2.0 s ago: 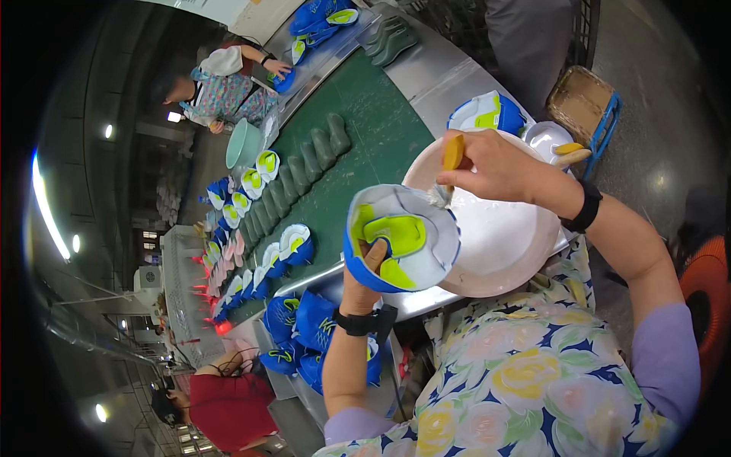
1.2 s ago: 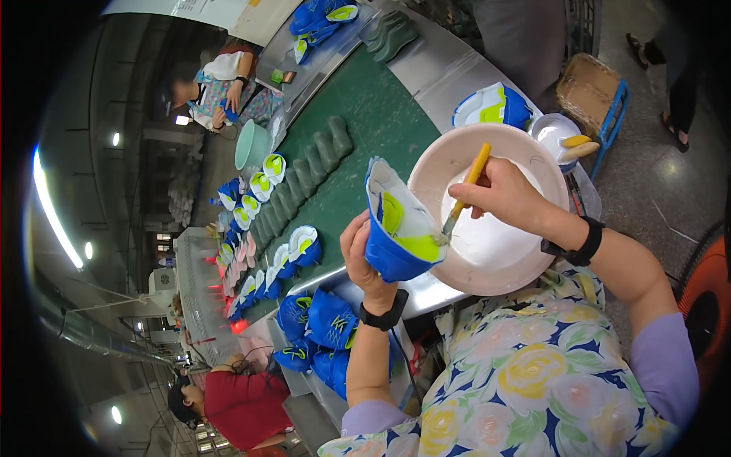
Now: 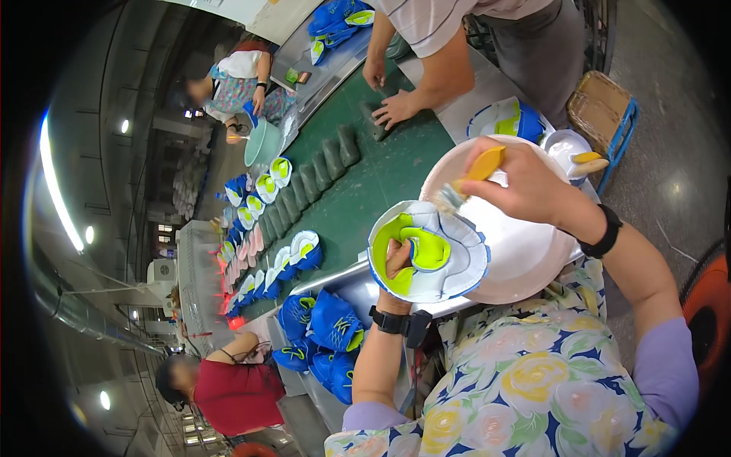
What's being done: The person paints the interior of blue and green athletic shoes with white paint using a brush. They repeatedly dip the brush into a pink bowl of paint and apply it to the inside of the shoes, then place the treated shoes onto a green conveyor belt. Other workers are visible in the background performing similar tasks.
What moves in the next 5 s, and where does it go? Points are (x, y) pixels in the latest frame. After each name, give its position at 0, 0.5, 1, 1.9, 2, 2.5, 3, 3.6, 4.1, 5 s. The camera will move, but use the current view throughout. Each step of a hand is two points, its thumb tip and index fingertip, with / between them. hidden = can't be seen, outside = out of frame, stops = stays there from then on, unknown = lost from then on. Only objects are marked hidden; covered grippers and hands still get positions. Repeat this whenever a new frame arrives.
yellow-handled paintbrush: (471, 178) (484, 193) (495, 199) (491, 225) (497, 212) (459, 165) (479, 197) (449, 209) (474, 183) (504, 188)
blue and green shoe upper: (427, 251) (370, 213) (330, 226) (315, 232) stops
blue and green shoe upper: (336, 321) (336, 321) (336, 321) (320, 310) (308, 288) (412, 242) (415, 215) (446, 264) (434, 243) (344, 206)
left hand: (410, 242)/(408, 219) (353, 228)/(354, 216) (330, 243)/(320, 237) (306, 318)/(296, 308) (302, 297)/(293, 282) (374, 231)/(389, 211) (388, 225)/(375, 208) (433, 233)/(451, 224) (397, 226)/(417, 212) (340, 217)/(332, 211)
right hand: (465, 194)/(475, 174) (482, 194)/(489, 189) (494, 194)/(499, 188) (492, 239)/(492, 227) (496, 223)/(499, 215) (458, 176)/(464, 159) (468, 196)/(479, 199) (448, 224)/(445, 208) (470, 203)/(470, 183) (506, 189)/(510, 183)

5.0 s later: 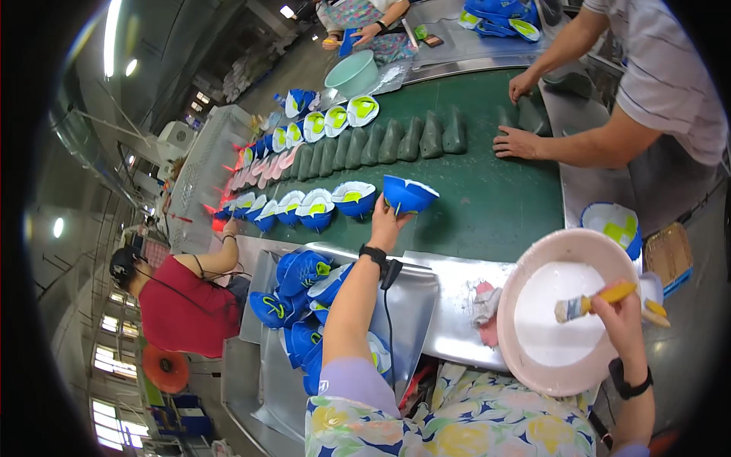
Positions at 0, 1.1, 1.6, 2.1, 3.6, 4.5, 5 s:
yellow-handled paintbrush: (594, 300) (600, 308) (584, 306) (589, 317) (612, 278) (608, 312) (625, 283)
blue and green shoe upper: (408, 194) (364, 200) (349, 201) stops
blue and green shoe upper: hidden hidden hidden (343, 311) (538, 299) (557, 342) (560, 319)
blue and green shoe upper: hidden hidden (339, 293) (397, 303) stops
left hand: (398, 204)/(391, 191) (343, 201)/(346, 214) (358, 305)/(359, 287) (368, 318)/(360, 302) (493, 266)/(494, 241) (528, 291)/(544, 294) (513, 274)/(524, 260)
right hand: (596, 303)/(600, 300) (603, 305)/(607, 301) (586, 307)/(591, 303) (589, 318)/(594, 313) (607, 283)/(616, 274) (597, 328)/(604, 311) (619, 291)/(627, 276)

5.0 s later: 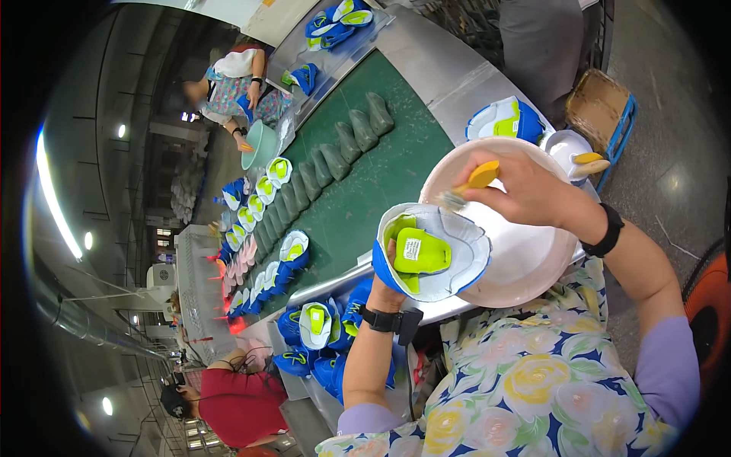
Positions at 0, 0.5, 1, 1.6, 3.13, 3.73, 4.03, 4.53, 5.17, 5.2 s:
yellow-handled paintbrush: (471, 185) (448, 186) (496, 195) (495, 193) (467, 193) (447, 193) (444, 192) (445, 186) (485, 205) (485, 204)
blue and green shoe upper: (432, 252) (429, 250) (332, 229) (293, 253) stops
blue and green shoe upper: (358, 304) (358, 304) (358, 304) (358, 304) (399, 221) (422, 250) (421, 256) (354, 240) (315, 230) (316, 230)
left hand: (392, 238)/(410, 219) (386, 238)/(405, 217) (333, 240)/(325, 231) (326, 290)/(337, 276) (380, 230)/(374, 210) (394, 233)/(418, 221) (387, 236)/(409, 221) unknown
right hand: (469, 196)/(469, 178) (449, 196)/(455, 177) (495, 193)/(499, 186) (491, 192)/(495, 188) (457, 198)/(461, 189) (443, 212)/(442, 198) (449, 210)/(447, 193) (437, 199)/(452, 181) (482, 199)/(488, 193) (482, 200)/(489, 193)

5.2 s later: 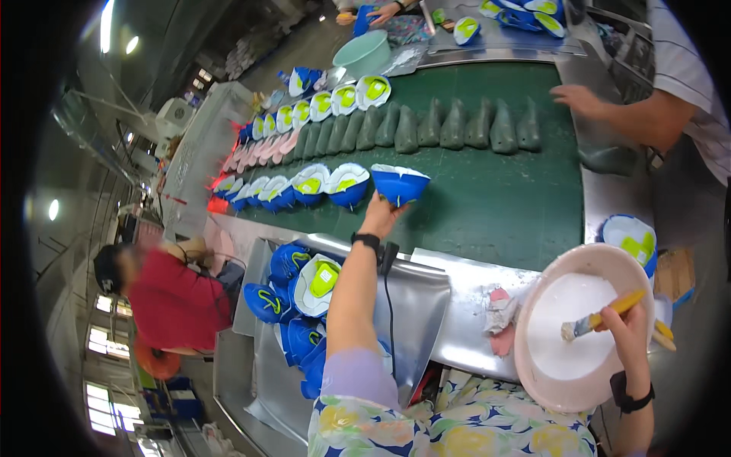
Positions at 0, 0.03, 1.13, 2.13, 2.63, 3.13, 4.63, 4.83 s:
yellow-handled paintbrush: (602, 316) (602, 315) (558, 337) (634, 297) (620, 315) (647, 326) (630, 293) (626, 305)
blue and green shoe upper: (399, 185) (398, 185) (381, 202) stops
blue and green shoe upper: hidden hidden (426, 321) (538, 314) (545, 287) (533, 321) (495, 230) (442, 194)
left hand: (396, 195)/(393, 182) (393, 196)/(388, 182) (404, 340)/(413, 336) (530, 281)/(539, 262) (521, 285)/(516, 252) (530, 285)/(548, 285) (473, 232)/(474, 216) (434, 206)/(429, 188)
right hand: (606, 311)/(612, 308) (605, 311)/(611, 308) (553, 347)/(559, 338) (628, 308)/(635, 293) (621, 315)/(615, 312) (639, 335)/(647, 322) (632, 291)/(635, 287) (629, 302)/(633, 298)

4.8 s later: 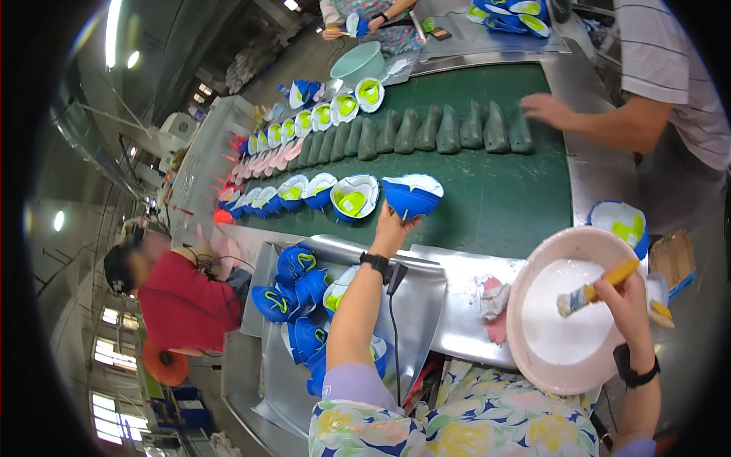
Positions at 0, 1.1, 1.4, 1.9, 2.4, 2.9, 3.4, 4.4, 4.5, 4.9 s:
yellow-handled paintbrush: (597, 287) (551, 296) (552, 317) (591, 273) (616, 264) (583, 300) (588, 327) (600, 284) (617, 277) (611, 280)
blue and green shoe upper: (411, 195) (372, 203) stops
blue and green shoe upper: (340, 292) (384, 303) (390, 307) (429, 297) (510, 290) (514, 268) (524, 340) (527, 314) (533, 316) (531, 307)
left hand: (405, 208)/(400, 192) (420, 319)/(421, 305) (387, 326)/(404, 316) (411, 260)/(424, 244) (485, 260)/(499, 237) (463, 275)/(470, 243) (515, 294)/(534, 281) (505, 275)/(532, 276) (505, 269)/(532, 268) (503, 273)/(520, 258)
right hand: (599, 283)/(604, 279) (549, 300)/(555, 298) (551, 326)/(556, 319) (586, 281)/(592, 268) (609, 271)/(618, 264) (578, 302)/(577, 297) (579, 340)/(587, 331) (595, 296)/(602, 283) (612, 286)/(620, 273) (601, 296)/(611, 283)

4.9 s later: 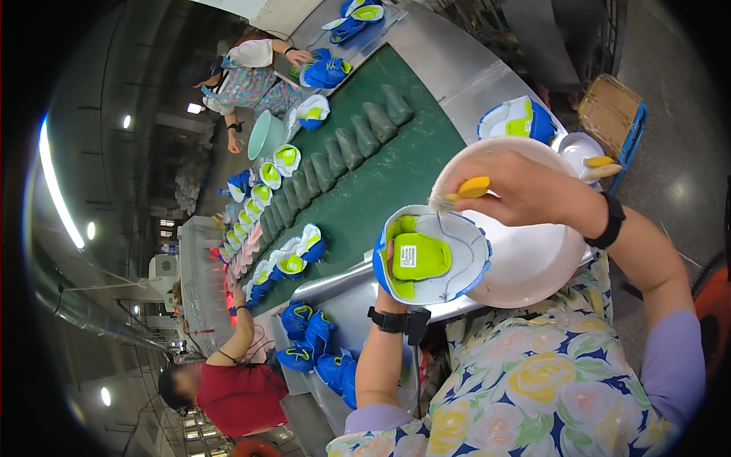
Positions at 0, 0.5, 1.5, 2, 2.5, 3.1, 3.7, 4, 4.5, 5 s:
yellow-handled paintbrush: (460, 193) (460, 213) (503, 196) (475, 233) (482, 254) (492, 208) (506, 198) (484, 157) (490, 179) (491, 182)
blue and green shoe upper: (432, 255) (400, 230) (317, 236) stops
blue and green shoe upper: (319, 331) (319, 331) (323, 323) (373, 329) (391, 311) (321, 319) (387, 261) (437, 226) (410, 199) (423, 242)
blue and green shoe upper: hidden hidden hidden hidden hidden (362, 314) (433, 307) stops
left hand: (394, 242)/(412, 220) (398, 239)/(379, 219) (331, 324)/(306, 318) (366, 304)/(372, 302) (400, 320)/(398, 300) (307, 310)/(306, 295) (347, 246)/(360, 233) (400, 207)/(414, 188) (390, 218)/(373, 198) (403, 222)/(424, 209)
right hand: (459, 213)/(464, 195) (451, 218)/(466, 217) (502, 193)/(506, 188) (473, 243)/(477, 232) (488, 263)/(488, 256) (492, 214)/(494, 204) (509, 208)/(508, 198) (482, 172)/(491, 154) (481, 180)/(491, 184) (491, 197)/(493, 182)

